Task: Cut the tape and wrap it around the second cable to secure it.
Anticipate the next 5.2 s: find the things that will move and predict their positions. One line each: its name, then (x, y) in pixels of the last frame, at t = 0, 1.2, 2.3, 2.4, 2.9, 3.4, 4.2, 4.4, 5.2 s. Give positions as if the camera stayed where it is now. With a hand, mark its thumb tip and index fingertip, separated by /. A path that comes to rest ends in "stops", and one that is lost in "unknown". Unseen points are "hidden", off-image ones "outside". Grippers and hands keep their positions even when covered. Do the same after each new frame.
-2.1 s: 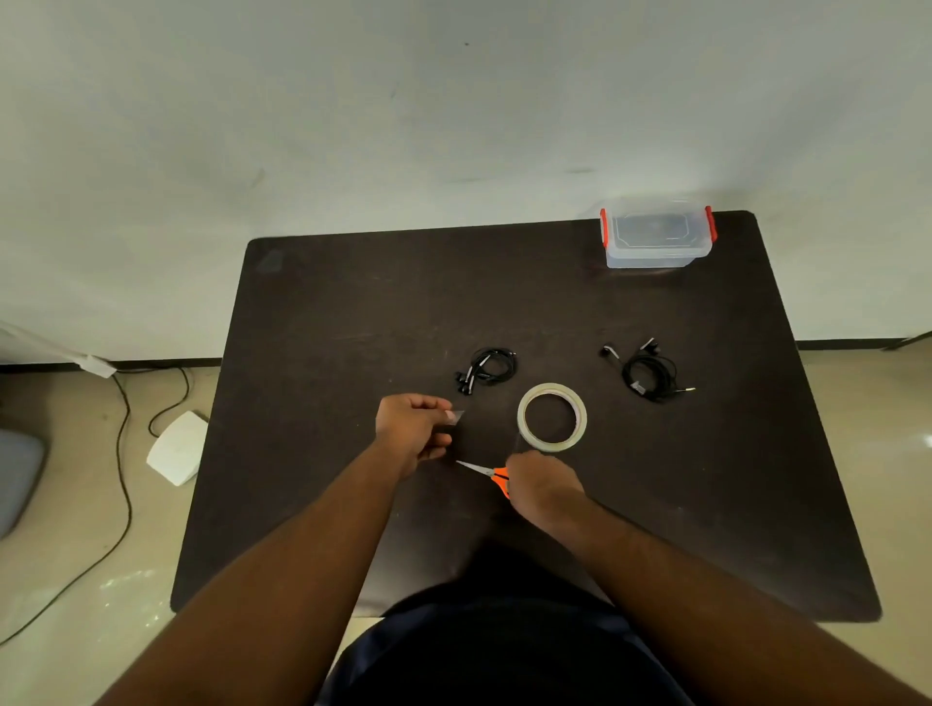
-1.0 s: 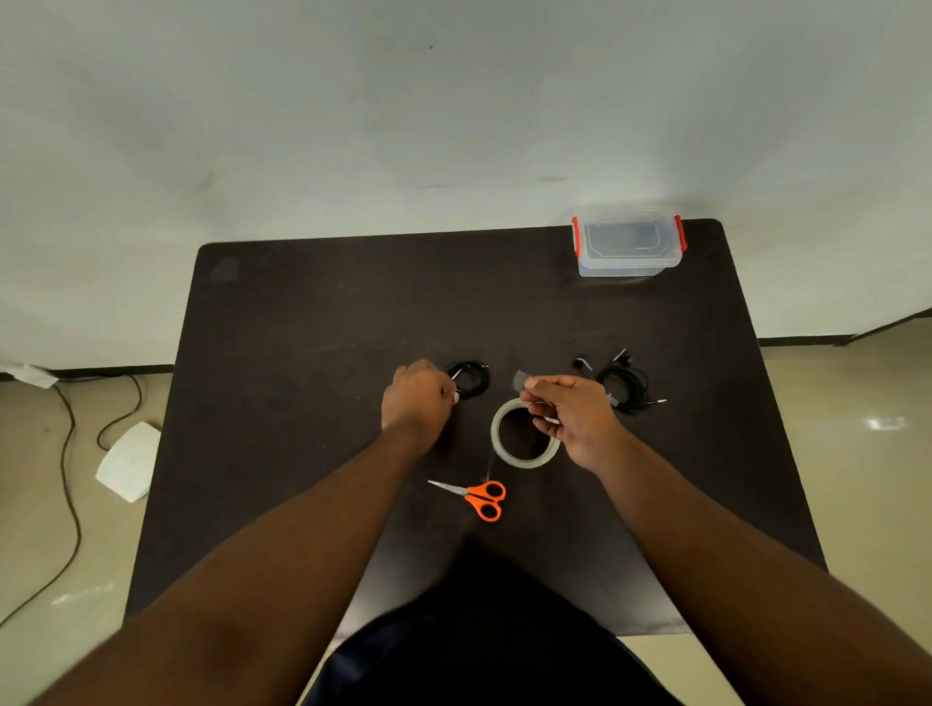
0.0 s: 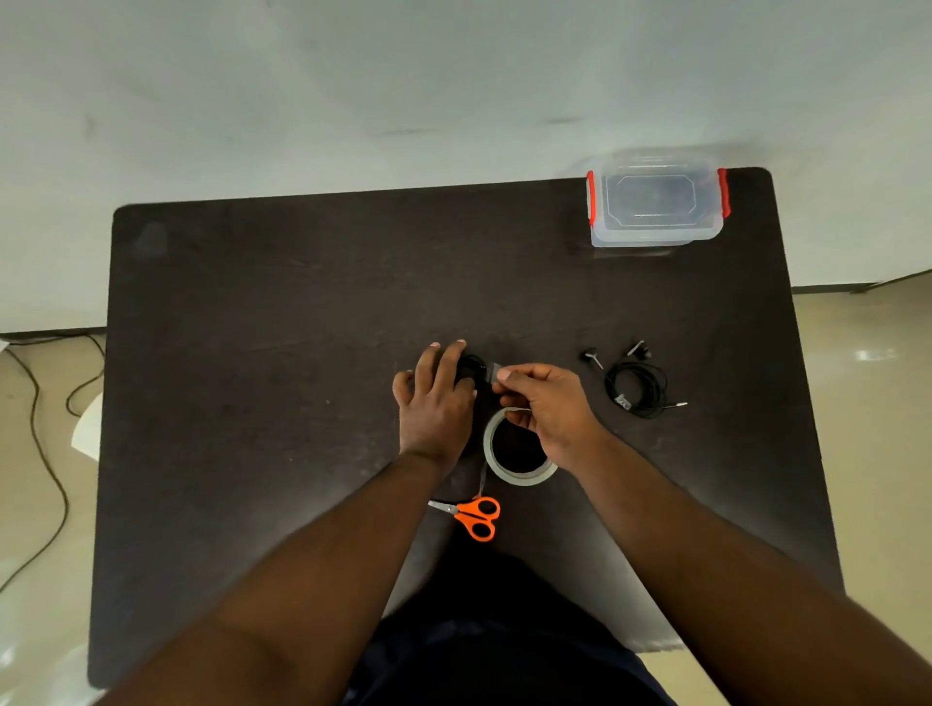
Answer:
piece of clear tape: (494, 371) hidden hidden hidden hidden hidden (434, 397) (452, 410) (461, 441)
coiled black earphone cable: (470, 371) (485, 406) (472, 455) (473, 449) (457, 428) (459, 428) (445, 446) (456, 473) (466, 501)
left hand: (465, 397)/(465, 395) (446, 405)/(479, 416) (496, 465)/(487, 463) (495, 461)/(483, 456) (443, 425)/(457, 405) (422, 456)/(447, 409) (418, 434)/(441, 407) (437, 438)/(459, 411) (464, 441)/(470, 452)
right hand: (499, 374)/(497, 376) (477, 416)/(470, 418) (485, 451)/(475, 438) (485, 448)/(475, 432) (467, 438)/(461, 437) (457, 440)/(467, 411) (502, 401)/(500, 373) (464, 449)/(466, 413) (465, 488)/(474, 375)

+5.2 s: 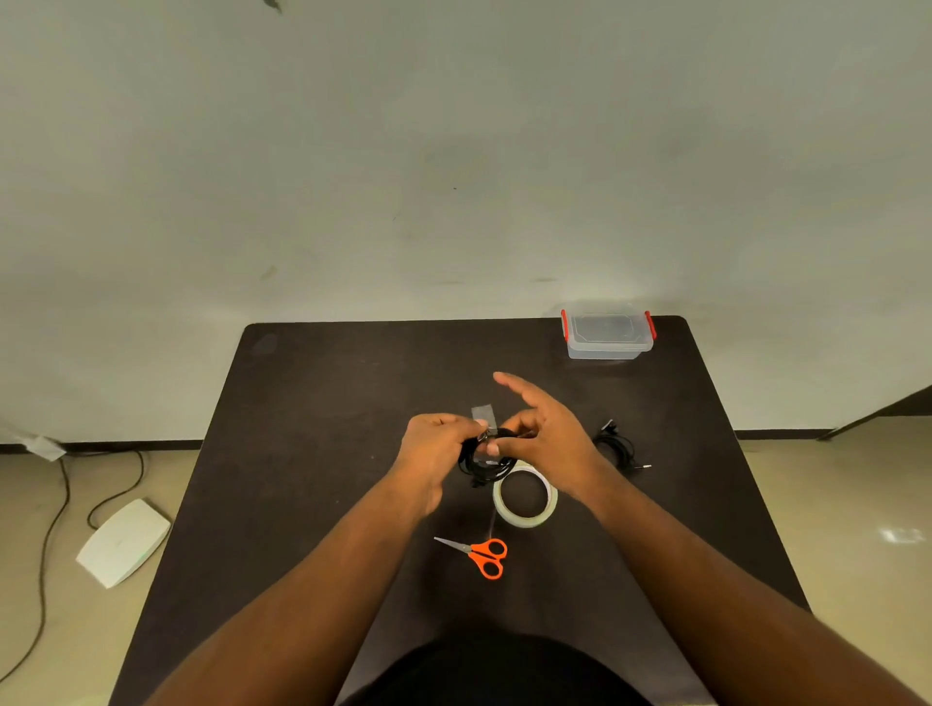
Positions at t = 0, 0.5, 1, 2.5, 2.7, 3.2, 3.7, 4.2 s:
piece of clear tape: (484, 421) hidden hidden hidden (488, 442) (491, 439) (495, 436) hidden
coiled black earphone cable: (486, 457) (494, 450) (495, 439) (486, 465) (488, 465) (491, 462) (492, 462) (483, 454)
left hand: (485, 425)/(488, 434) (486, 419)/(472, 399) (471, 426)/(488, 420) (481, 447)/(507, 434) (483, 450)/(491, 445) (470, 438)/(496, 433) (488, 439)/(489, 434) (488, 433)/(460, 396)
right hand: (486, 448)/(493, 375) (499, 423)/(484, 417) (497, 422)/(486, 419) (499, 435)/(501, 438) (495, 443)/(495, 443) (497, 449)/(509, 434) (495, 456)/(503, 424) (500, 438)/(488, 429)

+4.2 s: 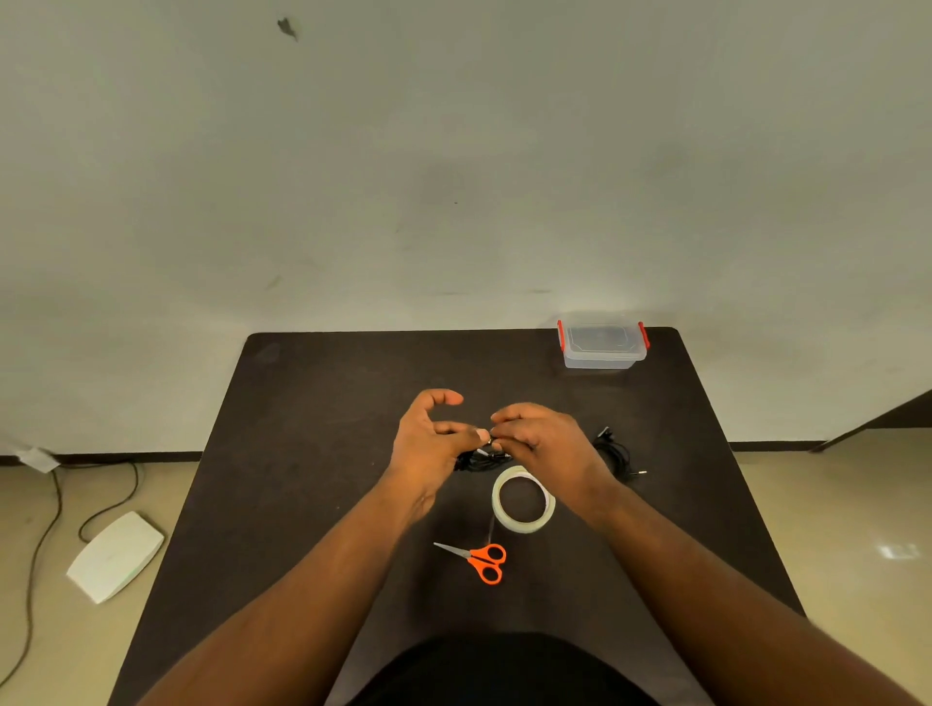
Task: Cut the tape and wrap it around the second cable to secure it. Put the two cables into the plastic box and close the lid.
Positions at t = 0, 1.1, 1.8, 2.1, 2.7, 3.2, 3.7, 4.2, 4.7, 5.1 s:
coiled black earphone cable: (484, 456) (571, 493) (603, 499) stops
clear plastic box with red latches: (601, 346) (601, 346) (601, 346) (601, 346) (553, 365) (409, 471) stops
clear plastic lid: (601, 338) (601, 338) (601, 338) (601, 338) (553, 363) (409, 470) (406, 466) (406, 466) (399, 381) (411, 380)
left hand: (488, 434)/(461, 399) (548, 465)/(560, 459) (572, 441)/(572, 436) (573, 359)/(559, 346) (510, 373)/(508, 370) (358, 489)/(356, 488) (346, 481)/(351, 477) (364, 460)/(367, 456) (330, 370)/(348, 383) (370, 394)/(379, 385)
right hand: (500, 439)/(489, 431) (590, 477)/(582, 480) (621, 463)/(634, 481) (646, 353)/(646, 369) (601, 368)/(601, 366) (464, 475)/(467, 470) (464, 474)/(463, 470) (445, 460)/(448, 459) (463, 350)/(446, 361) (456, 385)/(458, 371)

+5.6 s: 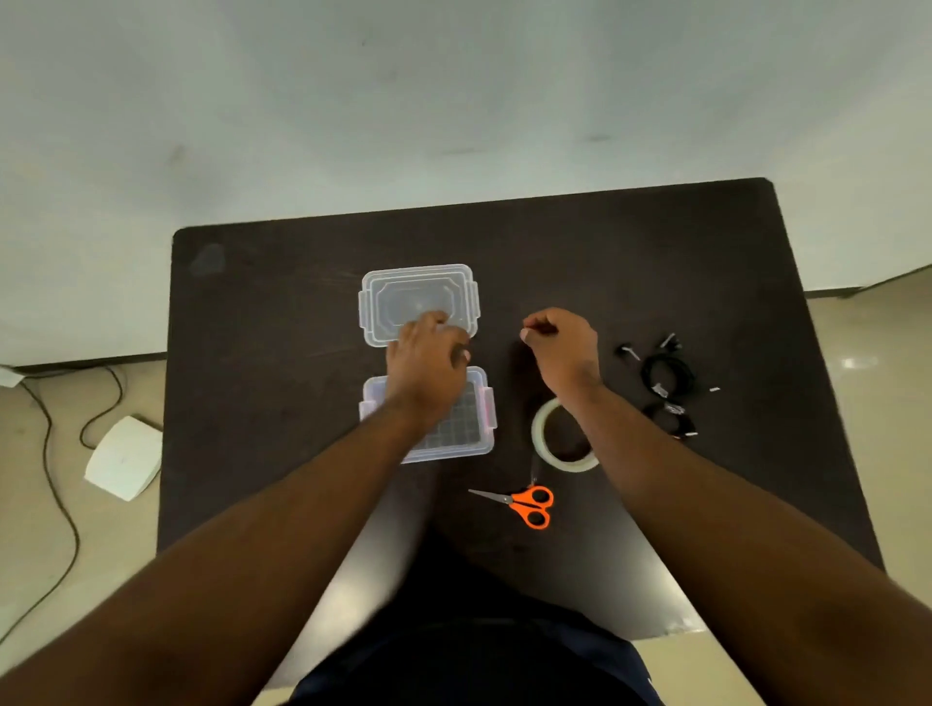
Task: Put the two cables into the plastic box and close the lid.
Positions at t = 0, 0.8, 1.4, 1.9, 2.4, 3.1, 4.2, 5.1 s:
coiled black earphone cable: (671, 422) (677, 424) (649, 418) (480, 394) (408, 411) (409, 422) stops
coiled black earphone cable: (667, 376) (669, 376) (666, 377) (599, 369) (456, 393) (445, 414) stops
clear plastic lid: (418, 304) (418, 304) (418, 304) (418, 304) (418, 304) (418, 304) (428, 387) (432, 412)
left hand: (461, 351)/(465, 337) (668, 413)/(663, 406) (645, 392)/(631, 404) (465, 386)/(464, 397) (378, 397)/(378, 420) (382, 395)/(381, 411) (361, 382)/(358, 365) (373, 408)/(371, 422)
right hand: (527, 330)/(523, 325) (698, 391)/(685, 386) (695, 404)/(685, 386) (621, 394)/(617, 388) (466, 421)/(461, 413) (442, 432)/(445, 425) (488, 364)/(484, 348) (485, 404)/(487, 398)

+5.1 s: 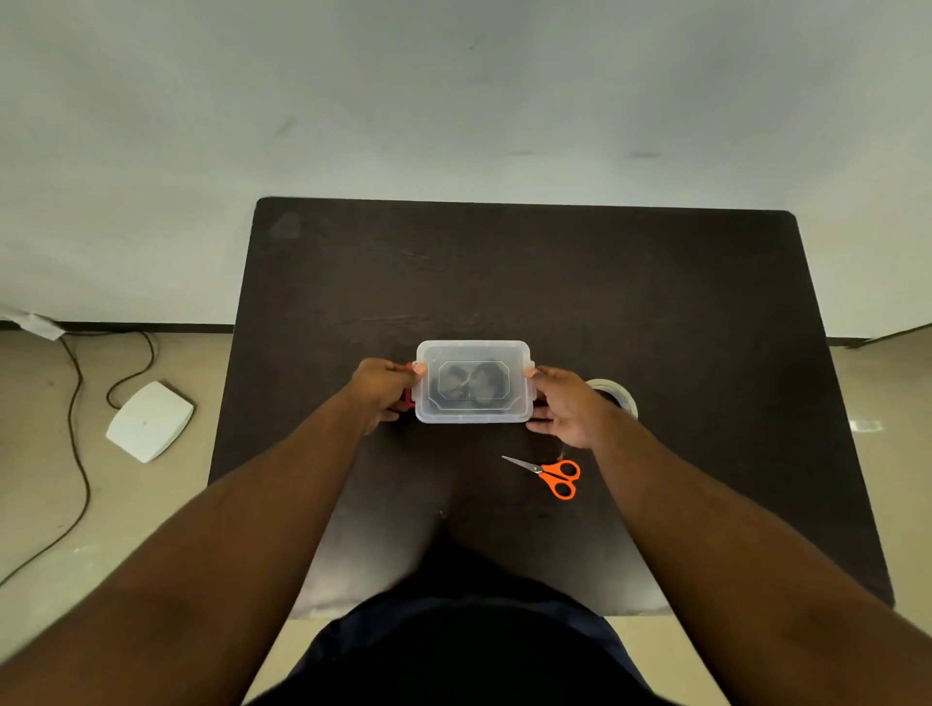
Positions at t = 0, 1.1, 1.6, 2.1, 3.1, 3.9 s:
orange-handled scissors: (549, 473) (549, 473) (549, 473) (549, 473) (545, 470) (708, 297)
roll of clear tape: (604, 410) (604, 410) (604, 410) (604, 410) (665, 389) (789, 297)
coiled black earphone cable: (456, 384) (656, 313) (735, 224) stops
coiled black earphone cable: (489, 383) (696, 314) (767, 223) (759, 223) stops
clear plastic box with red latches: (473, 384) (680, 312) (751, 223) (743, 228) stops
clear plastic lid: (473, 380) (682, 307) (755, 217) stops
left hand: (425, 366)/(419, 381) (638, 315)/(640, 312) (714, 227)/(722, 230) (672, 267)/(651, 251) (532, 485)/(529, 484) (706, 310)/(697, 312)
right hand: (525, 375)/(524, 374) (749, 312)/(738, 314) (815, 218)/(809, 206) (778, 257)/(790, 235) (675, 423)/(669, 422) (790, 325)/(784, 324)

